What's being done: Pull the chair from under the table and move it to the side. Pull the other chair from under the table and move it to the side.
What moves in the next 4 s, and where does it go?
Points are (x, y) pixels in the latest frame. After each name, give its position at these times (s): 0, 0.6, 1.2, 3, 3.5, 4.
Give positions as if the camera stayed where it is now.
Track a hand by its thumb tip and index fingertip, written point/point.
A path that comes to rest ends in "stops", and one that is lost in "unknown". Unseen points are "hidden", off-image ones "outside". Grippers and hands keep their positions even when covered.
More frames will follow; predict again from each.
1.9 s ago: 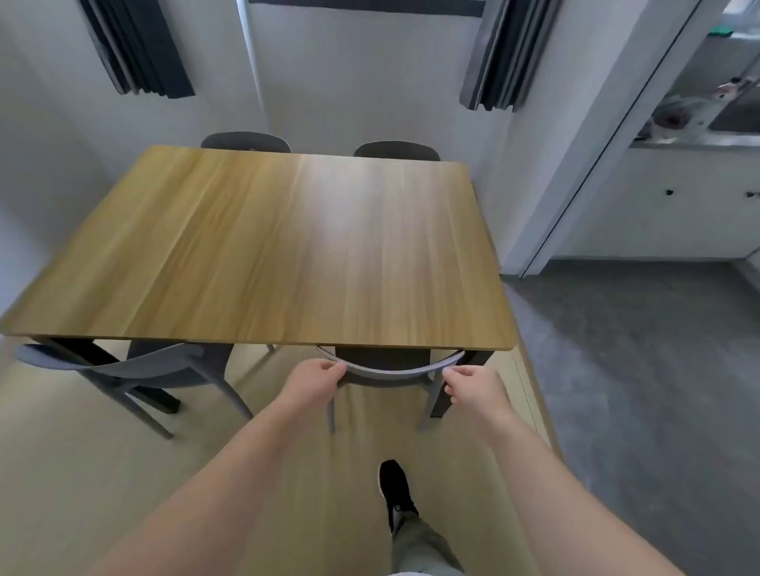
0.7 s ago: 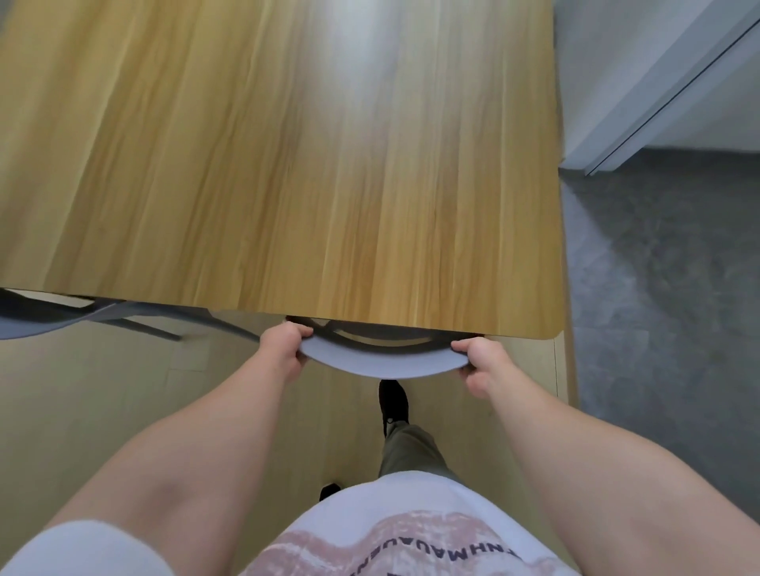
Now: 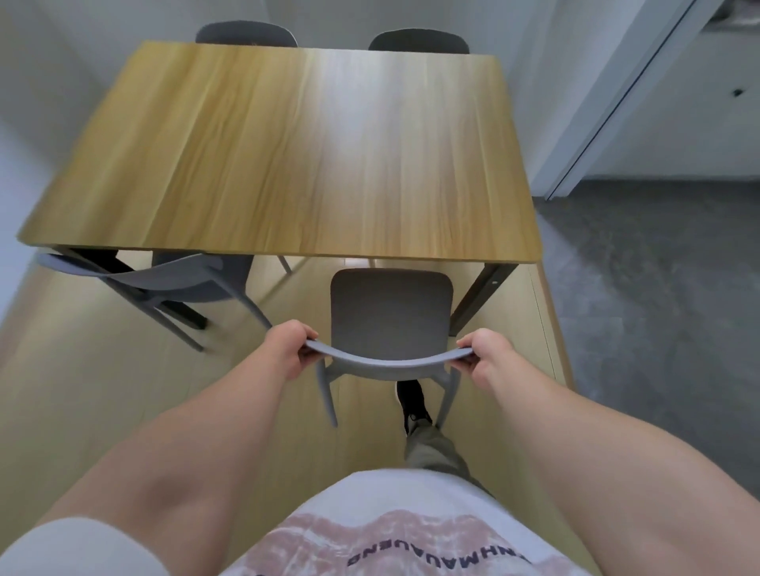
gray plastic chair: (389, 335) (394, 414) (405, 488) (392, 499) stops
left hand: (314, 341)/(315, 336) (309, 439)/(310, 438) (319, 536)/(321, 536) unknown
right hand: (459, 351)/(456, 347) (474, 454)/(470, 450) (491, 552)/(490, 549) outside outside (85, 524)/(130, 515)

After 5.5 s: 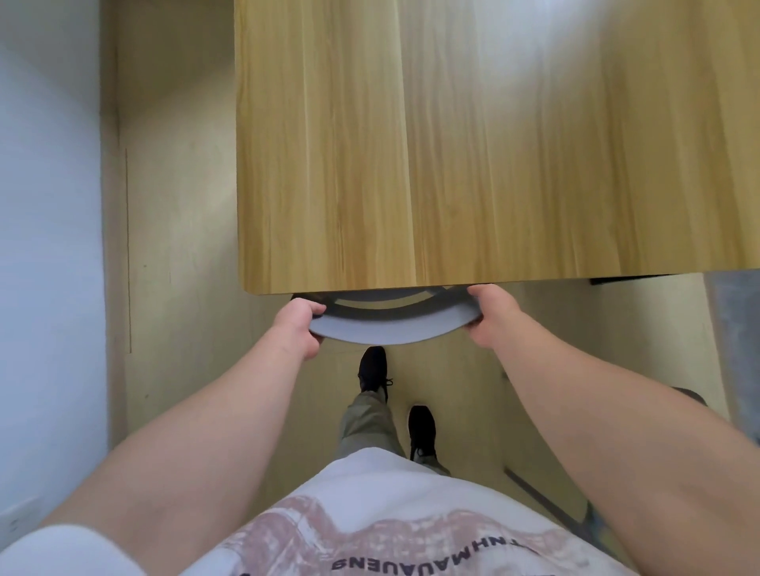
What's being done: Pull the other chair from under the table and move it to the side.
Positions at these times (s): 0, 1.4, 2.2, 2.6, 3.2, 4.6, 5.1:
gray plastic chair: (389, 321) (415, 355) (428, 477) (439, 522) (444, 534) (456, 562) (451, 548)
left hand: (328, 314)/(325, 310) (351, 443)/(354, 445) outside outside outside outside outside
right hand: (462, 294)/(466, 295) (542, 445)/(536, 427) outside outside outside outside outside

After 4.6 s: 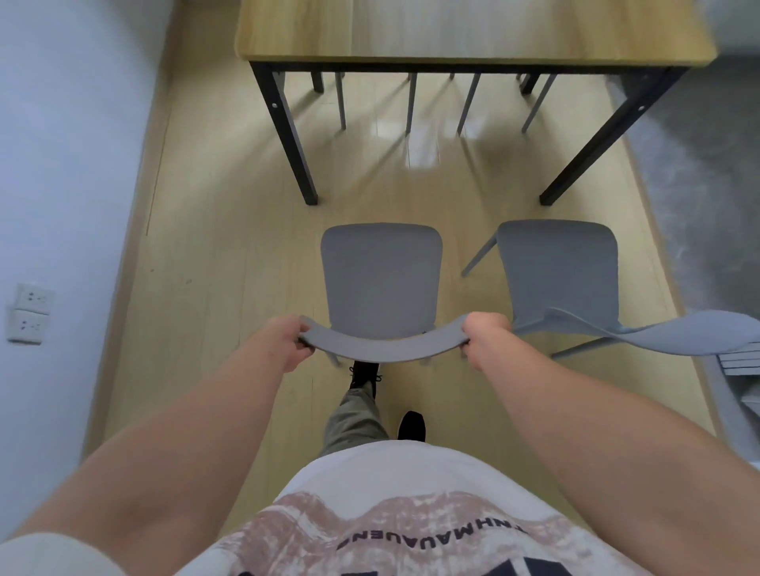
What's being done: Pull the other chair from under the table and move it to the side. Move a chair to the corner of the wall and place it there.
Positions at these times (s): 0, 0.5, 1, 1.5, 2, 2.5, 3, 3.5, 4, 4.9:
left hand: (305, 334)/(310, 332) (276, 322)/(282, 322) (146, 331)/(175, 326) outside outside outside outside outside outside outside
right hand: (466, 328)/(462, 325) (427, 302)/(430, 296) (324, 287)/(331, 281) (80, 276)/(109, 270) (41, 153)/(62, 158) outside outside outside outside outside

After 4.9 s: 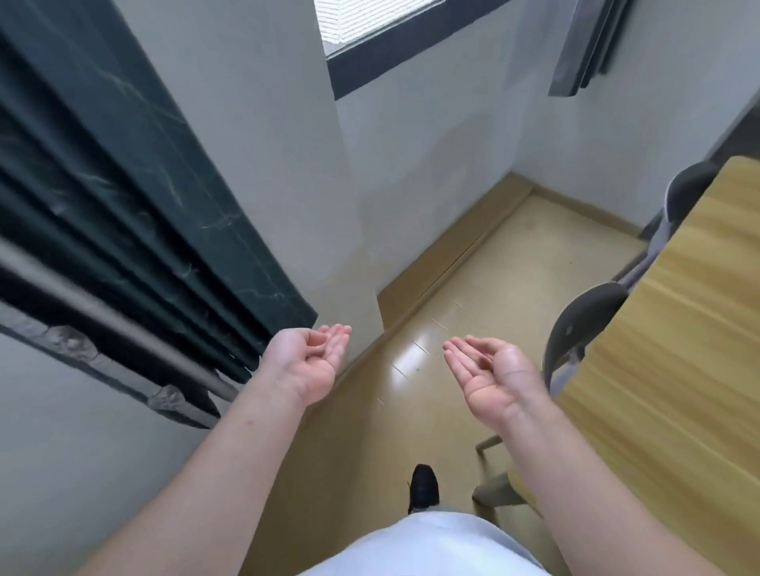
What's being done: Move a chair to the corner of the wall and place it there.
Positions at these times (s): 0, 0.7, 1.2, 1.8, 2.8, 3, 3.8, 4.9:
gray plastic chair: (572, 344) (572, 344) (572, 344) (572, 344) (572, 344) (572, 344) (572, 334) (533, 298)
left hand: (326, 351)/(335, 329) (451, 142)/(462, 139) (572, 110)/(586, 115) (703, 81)/(717, 88) (651, 216)/(642, 239) (621, 264)/(609, 285) (541, 314)/(542, 335) (494, 266)/(495, 266)
right hand: (465, 345)/(456, 343) (531, 180)/(527, 173) (626, 162)/(626, 158) (739, 128)/(739, 133) (561, 211)/(564, 219) (553, 229)/(558, 233) (590, 295)/(590, 298) (542, 233)/(533, 244)

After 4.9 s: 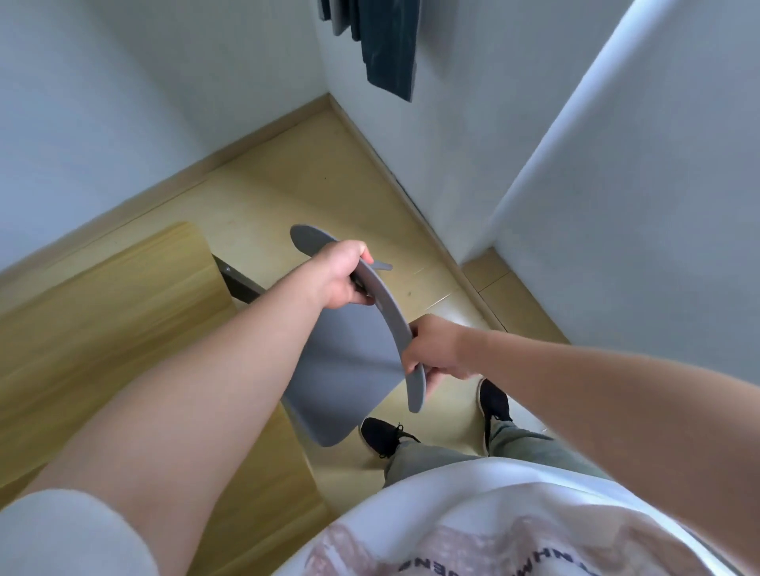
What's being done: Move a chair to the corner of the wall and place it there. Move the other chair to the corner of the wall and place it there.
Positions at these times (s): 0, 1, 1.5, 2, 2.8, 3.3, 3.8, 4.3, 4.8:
gray plastic chair: (354, 347) (438, 323) (443, 298) (473, 285) (461, 287) stops
left hand: (368, 264)/(368, 265) (519, 211)/(495, 215) (525, 191)/(516, 185) (577, 166)/(534, 157) (559, 170)/(533, 161) (567, 295)/(548, 270) (612, 549)/(595, 497) outside outside
right hand: (412, 367)/(406, 355) (536, 290)/(535, 284) (548, 271)/(537, 267) (591, 247)/(576, 251) (644, 200)/(637, 199) (732, 320)/(701, 294) outside outside outside

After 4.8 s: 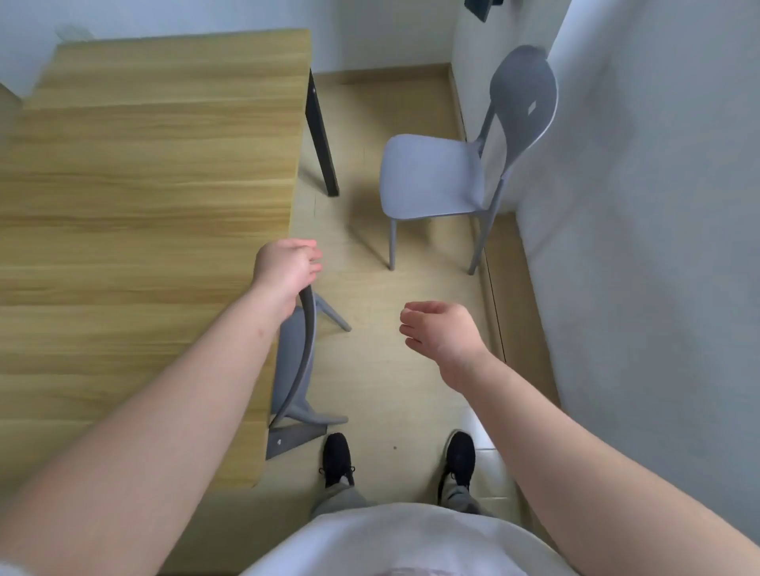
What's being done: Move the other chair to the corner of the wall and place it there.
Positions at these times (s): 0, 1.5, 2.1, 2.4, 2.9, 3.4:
gray plastic chair: (294, 362) (329, 344) (401, 322) (442, 317) (491, 313) (515, 317)
left hand: (313, 257)/(321, 249) (341, 277)/(346, 277) (444, 250)/(451, 251) (502, 245)/(507, 247) (578, 248)/(568, 244) (614, 253)/(599, 249)
right hand: (405, 314)/(406, 310) (320, 373)/(322, 366) (442, 335)/(441, 328) (508, 318)/(494, 316) (582, 310)/(575, 307) (617, 311)/(609, 307)

